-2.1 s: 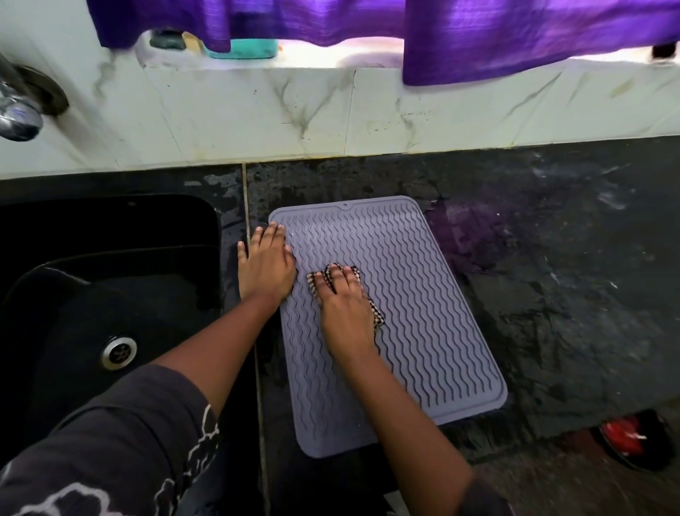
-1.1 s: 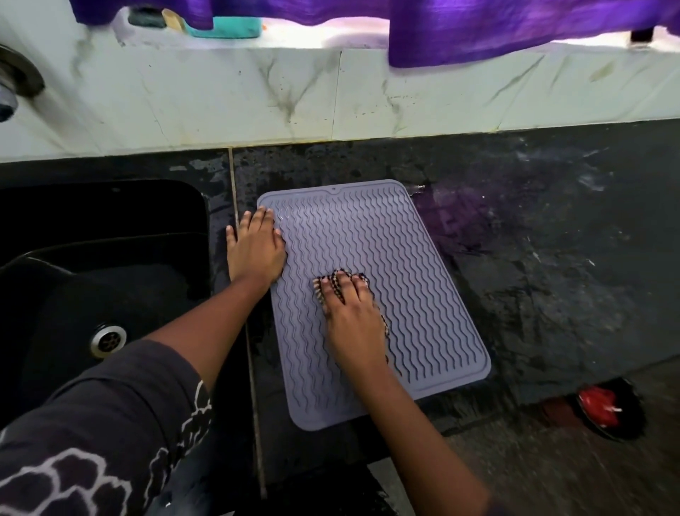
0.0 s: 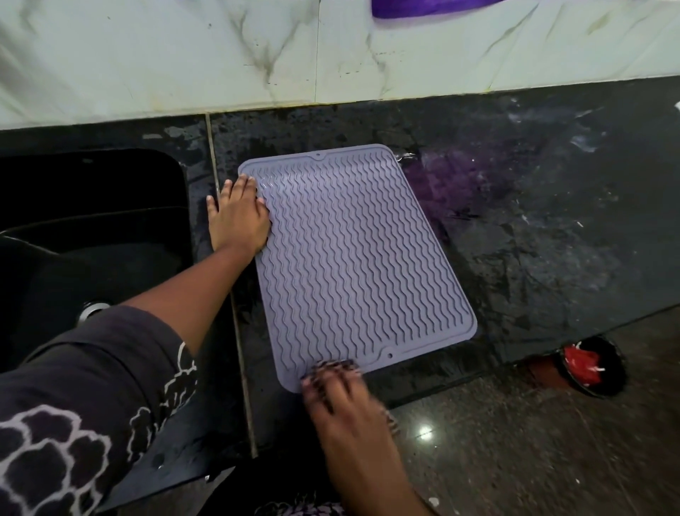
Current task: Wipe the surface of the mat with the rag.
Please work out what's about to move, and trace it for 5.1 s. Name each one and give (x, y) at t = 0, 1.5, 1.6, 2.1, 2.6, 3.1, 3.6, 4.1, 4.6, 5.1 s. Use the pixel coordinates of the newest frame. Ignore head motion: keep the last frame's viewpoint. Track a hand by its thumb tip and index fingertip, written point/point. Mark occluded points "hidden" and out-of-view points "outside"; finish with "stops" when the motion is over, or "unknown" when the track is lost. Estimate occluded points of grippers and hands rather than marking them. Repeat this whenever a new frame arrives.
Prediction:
black and white checkered rag: (345, 390) (320, 176) (304, 151) (277, 168) (281, 176) (267, 173) (260, 180) (265, 193) (269, 231) (268, 235)
left hand: (258, 196)/(249, 176) (242, 183)/(232, 159) (244, 184)/(236, 163) (232, 186)/(232, 167) (239, 180)/(234, 164) (225, 183)/(234, 167) (217, 182)/(225, 159) (227, 183)/(240, 167) (248, 182)/(241, 165) (252, 183)/(246, 159)
right hand: (317, 428)/(303, 395) (321, 167)/(314, 148) (303, 155)/(299, 142) (231, 157)/(233, 158) (273, 181)/(263, 164) (246, 181)/(249, 158) (236, 192)/(241, 167) (254, 208)/(252, 180) (266, 241)/(258, 216) (260, 234)/(255, 216)

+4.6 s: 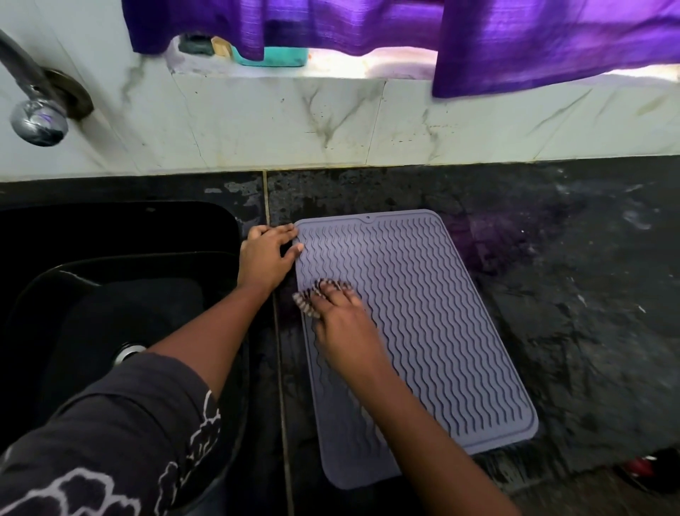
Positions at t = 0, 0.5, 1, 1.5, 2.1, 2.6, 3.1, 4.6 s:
black and white checkered rag: (322, 299) (322, 304) (335, 354) (354, 403) (361, 451) (372, 432) (415, 428) (339, 213)
left hand: (301, 243)/(294, 225) (304, 244)/(300, 219) (304, 242)/(301, 219) (304, 242)/(301, 219) (307, 273)/(297, 244) (308, 274)/(297, 246) (309, 274)/(298, 247) (303, 270)/(291, 242)
right hand: (319, 310)/(312, 282) (315, 305)/(310, 283) (324, 359)/(317, 334) (336, 443)/(319, 412) (347, 499)/(324, 488) (363, 494)/(338, 462) (412, 479)/(387, 445) (342, 219)/(337, 207)

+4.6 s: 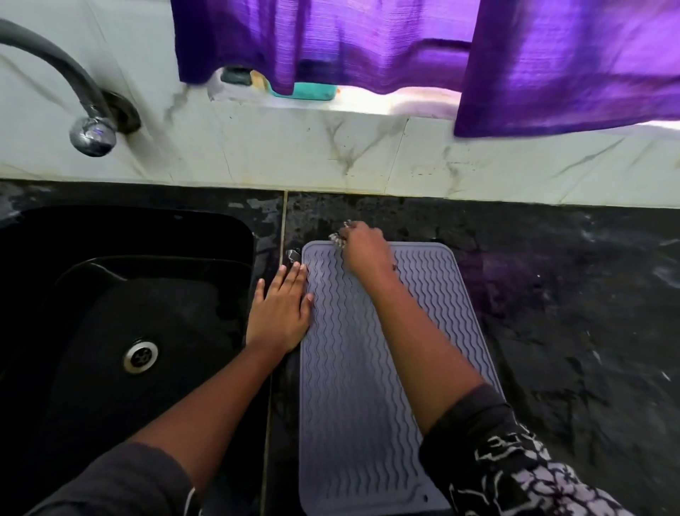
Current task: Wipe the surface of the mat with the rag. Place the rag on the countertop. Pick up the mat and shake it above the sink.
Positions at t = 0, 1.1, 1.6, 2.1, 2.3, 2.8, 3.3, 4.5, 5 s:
gray silicone drying mat: (395, 356) (395, 356) (395, 356) (395, 356) (395, 356) (395, 356) (395, 356) (406, 348) outside
black and white checkered rag: (350, 239) (338, 278) (374, 335) (438, 305) (452, 302) (527, 293) (514, 300) (520, 304) (520, 304)
left hand: (307, 291)/(300, 262) (304, 290)/(299, 262) (308, 292)/(300, 265) (433, 284)/(444, 287) (442, 283)/(449, 285) (504, 280)/(502, 281) (514, 315)/(504, 277) (240, 136)/(244, 145) outside
right hand: (351, 245)/(349, 233) (320, 285)/(315, 267) (366, 319)/(347, 298) (448, 291)/(447, 262) (478, 287)/(465, 275) (548, 274)/(546, 275) (518, 309)/(522, 283) (473, 131)/(467, 129) outside

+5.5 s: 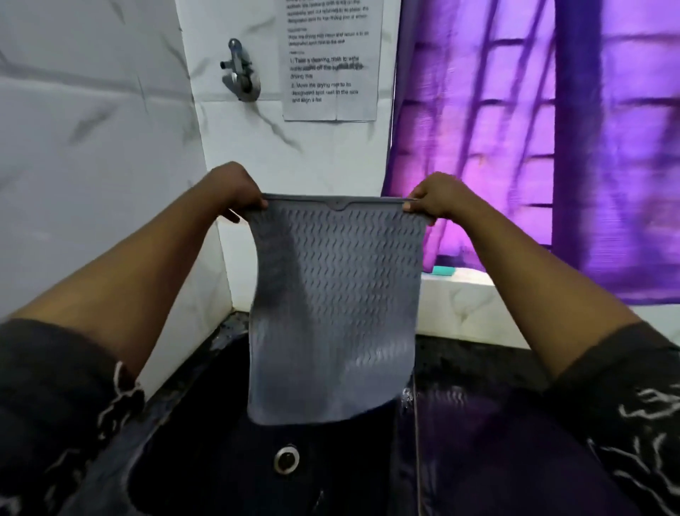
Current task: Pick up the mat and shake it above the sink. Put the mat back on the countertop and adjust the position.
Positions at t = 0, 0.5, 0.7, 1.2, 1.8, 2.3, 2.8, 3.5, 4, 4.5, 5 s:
gray silicone drying mat: (335, 309) (478, 288) (590, 345) (564, 460) (523, 461) (526, 453) (534, 455) (539, 495) stops
left hand: (269, 210)/(260, 210) (390, 205)/(391, 203) (453, 229)/(459, 230) (462, 320)/(464, 319) (442, 467)/(425, 445) outside outside outside (495, 448)/(465, 416) (498, 434)/(467, 390) outside
right hand: (401, 206)/(409, 215) (594, 204)/(591, 207) outside (637, 329)/(635, 330) (625, 504)/(617, 493) outside outside outside (598, 472)/(605, 459) (523, 433)/(532, 404) outside

